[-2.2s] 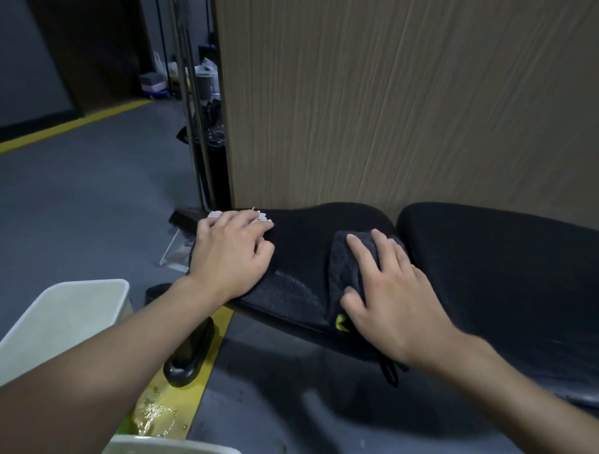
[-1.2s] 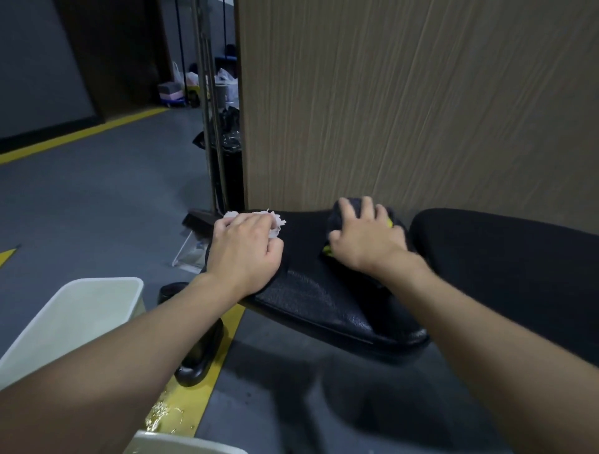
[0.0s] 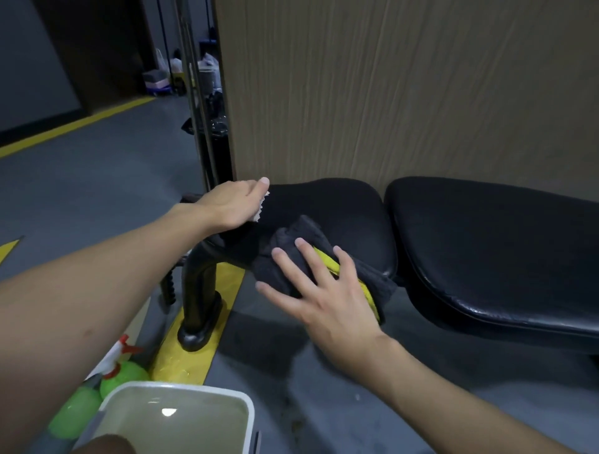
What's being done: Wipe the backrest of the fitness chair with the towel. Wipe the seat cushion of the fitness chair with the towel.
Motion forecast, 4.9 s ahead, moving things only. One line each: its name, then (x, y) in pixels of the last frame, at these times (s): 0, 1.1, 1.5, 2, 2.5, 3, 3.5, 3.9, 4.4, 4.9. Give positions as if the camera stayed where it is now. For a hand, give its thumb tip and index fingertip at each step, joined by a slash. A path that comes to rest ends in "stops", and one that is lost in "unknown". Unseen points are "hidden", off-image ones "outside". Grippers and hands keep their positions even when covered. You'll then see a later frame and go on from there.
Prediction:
dark gray towel with yellow trim: (316, 271) (357, 200) (348, 190) (274, 191) (364, 154) (444, 206) (462, 227) (431, 183) (442, 191) (447, 213)
left hand: (265, 174)/(260, 206) (288, 238)/(272, 197) (290, 234)/(275, 191) (288, 241)/(271, 193) (345, 200)/(343, 177) (392, 224)/(391, 208) (391, 226)/(390, 203) (399, 228)/(389, 204) (403, 226)/(392, 204) (398, 233)/(396, 203)
right hand: (306, 311)/(268, 278) (352, 187)/(367, 167) (334, 177)/(334, 169) (263, 181)/(247, 172) (368, 160)/(358, 126) (426, 219)/(433, 185) (419, 243)/(415, 232) (392, 185)/(395, 175) (397, 194)/(397, 175) (420, 221)/(410, 190)

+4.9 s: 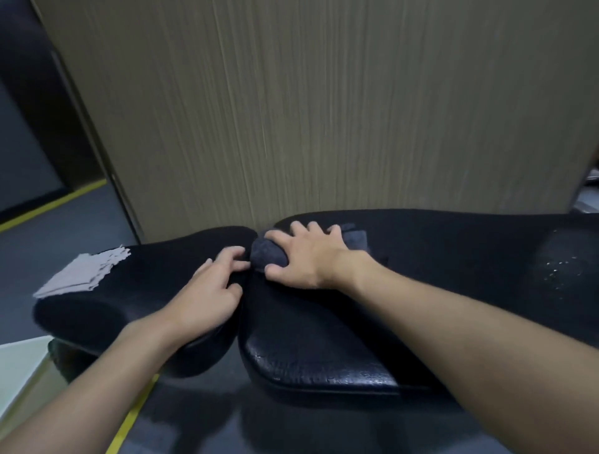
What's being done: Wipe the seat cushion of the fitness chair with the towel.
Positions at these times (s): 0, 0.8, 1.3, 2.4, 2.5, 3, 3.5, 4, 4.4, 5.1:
dark gray towel with yellow trim: (304, 251) (316, 281) (317, 214) (343, 267) (348, 241) (351, 222) (394, 328) (377, 244) (374, 211) (450, 346)
left hand: (243, 282)/(250, 248) (250, 257)/(260, 253) (279, 296)/(277, 262) (298, 291)/(285, 264) (320, 311)/(298, 277) (329, 320)/(308, 267) (298, 302)/(301, 281) (355, 335)/(328, 275) (349, 333)/(333, 274) (343, 325)/(328, 277)
right hand: (265, 266)/(267, 232) (276, 305)/(272, 262) (288, 221)/(297, 204) (310, 283)/(308, 246) (313, 254)/(315, 225) (321, 232)/(326, 209) (350, 366)/(340, 285) (354, 259)/(349, 221) (353, 221)/(353, 198) (428, 392)/(390, 302)

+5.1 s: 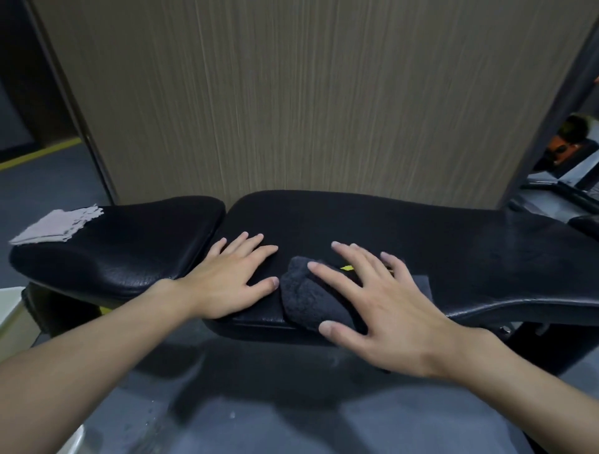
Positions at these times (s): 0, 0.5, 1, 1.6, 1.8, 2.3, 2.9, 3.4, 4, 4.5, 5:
dark gray towel with yellow trim: (346, 295) (345, 213) (349, 207) (372, 283) (367, 244) (367, 196) (404, 281) (391, 234) (390, 212) (433, 280) (411, 213)
left hand: (276, 279)/(277, 244) (310, 286)/(306, 244) (309, 285)/(306, 244) (310, 283)/(305, 243) (333, 280)/(319, 236) (339, 284)/(330, 243) (326, 270)/(324, 241) (358, 274)/(343, 240) (369, 284)/(353, 245) (354, 268)/(355, 240) (385, 277)/(381, 238)
right hand: (324, 324)/(312, 262) (328, 217)/(325, 194) (331, 211)/(330, 191) (354, 295)/(336, 249) (349, 252)/(339, 219) (349, 197)/(350, 180) (390, 296)/(371, 249) (376, 242)/(369, 212) (374, 219)/(371, 195) (419, 298)/(407, 244) (397, 218)/(398, 194)

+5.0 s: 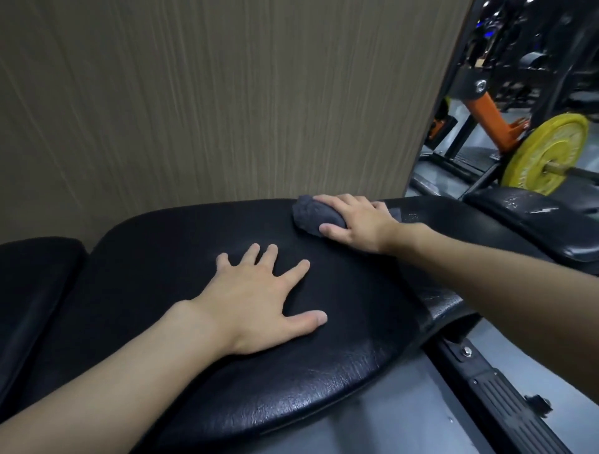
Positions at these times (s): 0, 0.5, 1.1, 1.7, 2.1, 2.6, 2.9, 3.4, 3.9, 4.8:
dark gray towel with yellow trim: (335, 217) (351, 231) (379, 246) (378, 220) (445, 280) (398, 210) (401, 208) (464, 272) (428, 206) (477, 234)
left hand: (323, 317)/(309, 259) (325, 319)/(307, 259) (354, 302)/(327, 250) (375, 301)/(337, 246) (382, 300)/(339, 243) (417, 308)/(371, 241) (418, 307)/(373, 241) (423, 303)/(375, 237) (435, 297)/(396, 234) (439, 295)/(411, 236)
right hand: (321, 226)/(317, 196) (336, 243)/(330, 210) (371, 261)/(352, 222) (369, 232)/(359, 200) (445, 306)/(415, 257) (390, 219)/(381, 193) (389, 217)/(381, 190) (467, 297)/(439, 251) (419, 215)/(410, 189) (471, 247)/(452, 213)

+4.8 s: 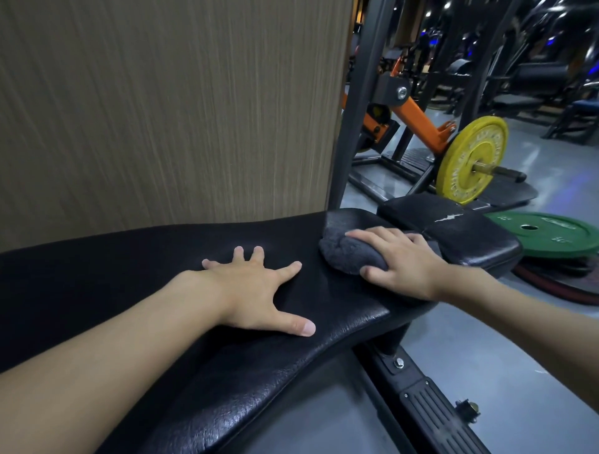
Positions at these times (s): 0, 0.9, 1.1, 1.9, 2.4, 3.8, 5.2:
dark gray towel with yellow trim: (370, 253) (401, 274) (386, 252) (282, 224) (146, 238) (130, 294) (335, 299)
left hand: (312, 331)/(300, 260) (317, 325)/(301, 257) (267, 303)/(253, 253) (180, 305)/(175, 265) outside (75, 415)/(69, 344) (126, 402)/(139, 340)
right hand: (362, 268)/(348, 231) (387, 285)/(388, 235) (366, 252)/(372, 218) (268, 229)/(281, 199) (119, 243)/(134, 208) (101, 314)/(92, 258) (313, 304)/(326, 255)

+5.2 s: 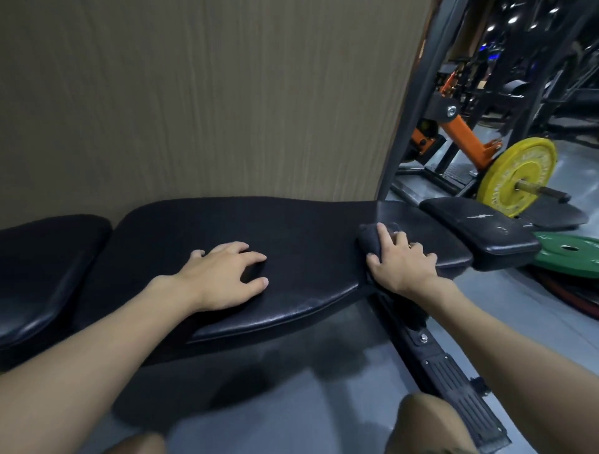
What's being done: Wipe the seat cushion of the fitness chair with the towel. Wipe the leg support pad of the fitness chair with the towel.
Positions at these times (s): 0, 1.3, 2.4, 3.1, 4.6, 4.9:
dark gray towel with yellow trim: (386, 253) (243, 308) (377, 272) (453, 246) (309, 210) (267, 205)
left hand: (269, 278)/(266, 253) (129, 260)/(145, 276) (333, 249)/(334, 240) (370, 256)/(377, 220) (261, 224)/(244, 199) (212, 226)/(194, 204)
right hand: (371, 253)/(381, 224) (208, 341)/(214, 284) (378, 292)/(384, 252) (440, 246)/(464, 229) (299, 195)/(303, 199) (253, 191)/(255, 189)

